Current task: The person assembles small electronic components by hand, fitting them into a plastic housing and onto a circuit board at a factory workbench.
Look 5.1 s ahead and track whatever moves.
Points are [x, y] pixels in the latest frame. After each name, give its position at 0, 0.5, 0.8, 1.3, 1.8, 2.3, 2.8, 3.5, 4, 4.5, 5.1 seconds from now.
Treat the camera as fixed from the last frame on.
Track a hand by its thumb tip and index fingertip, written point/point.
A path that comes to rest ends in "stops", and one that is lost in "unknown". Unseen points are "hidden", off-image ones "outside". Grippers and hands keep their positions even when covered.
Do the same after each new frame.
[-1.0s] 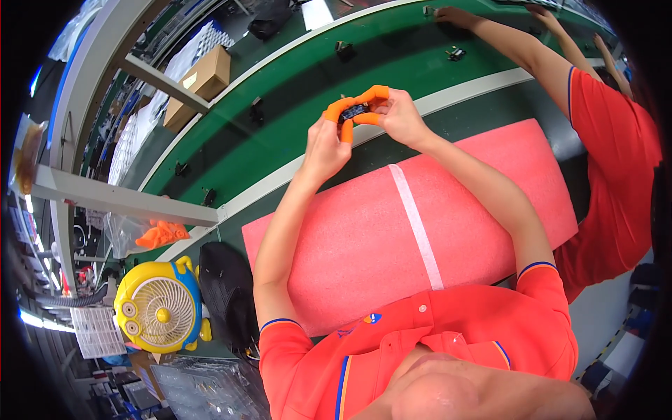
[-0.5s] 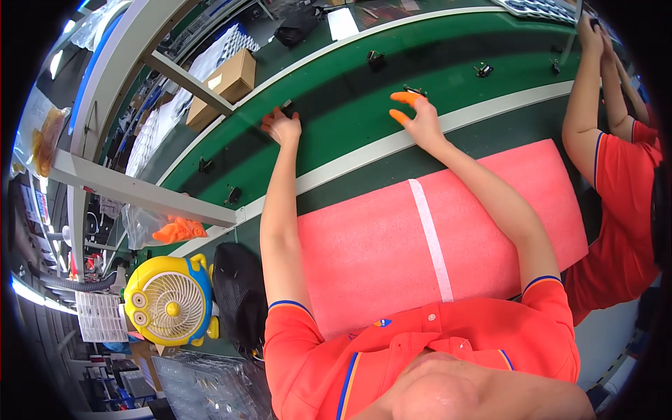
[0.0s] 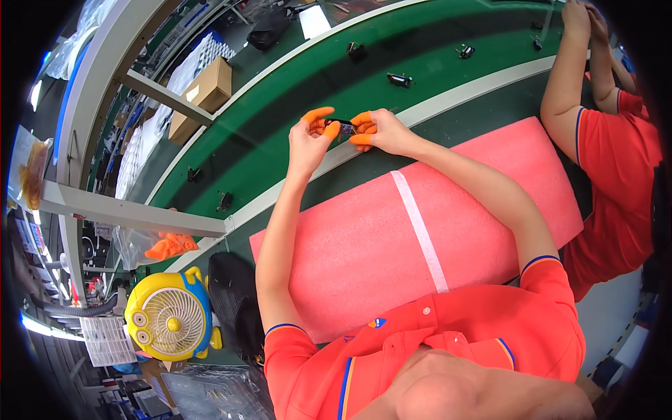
small black circuit board module: [342, 127] [322, 119] [316, 118] [320, 123] [334, 127] [328, 127] [324, 128] [324, 132] [316, 138] [319, 141] [310, 149]
left hand: [335, 127]/[329, 112] [325, 125]/[317, 105] [323, 128]/[318, 107] [325, 132]/[320, 108] [333, 138]/[329, 119] [316, 131]/[322, 120] [322, 136]/[323, 119] [325, 138]/[328, 125] [329, 151]/[323, 130] [331, 149]/[330, 129] [332, 149]/[324, 132]
right hand: [352, 139]/[350, 133] [339, 138]/[336, 131] [332, 140]/[329, 137] [329, 139]/[327, 133] [351, 133]/[346, 128] [349, 138]/[344, 135] [342, 134]/[340, 127] [344, 136]/[340, 125] [342, 143]/[335, 132] [352, 152]/[344, 146] [340, 145]/[321, 123]

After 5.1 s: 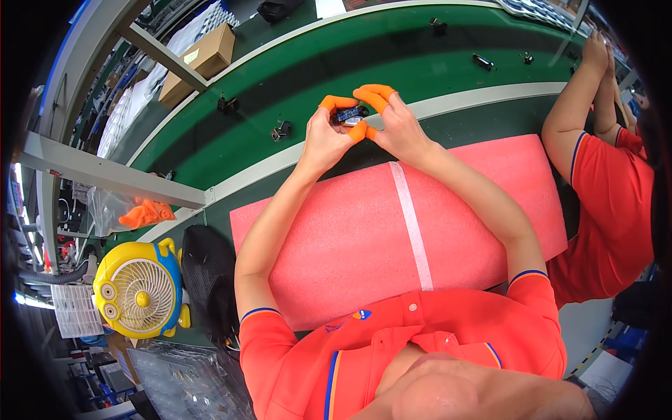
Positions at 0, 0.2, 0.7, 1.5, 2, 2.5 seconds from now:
small black circuit board module: [350, 114] [348, 118] [341, 128] [363, 101] [418, 65] [418, 65]
small black circuit board module: [281, 130] [281, 130] [281, 130] [281, 130] [337, 112] [376, 96]
left hand: [361, 124]/[354, 104] [354, 125]/[347, 100] [348, 129]/[338, 97] [344, 117]/[343, 85] [336, 116]/[326, 100] [353, 114]/[351, 99]
right hand: [370, 120]/[359, 92] [368, 131]/[356, 106] [359, 136]/[346, 116] [367, 111]/[366, 94] [361, 122]/[360, 99] [359, 103]/[358, 81]

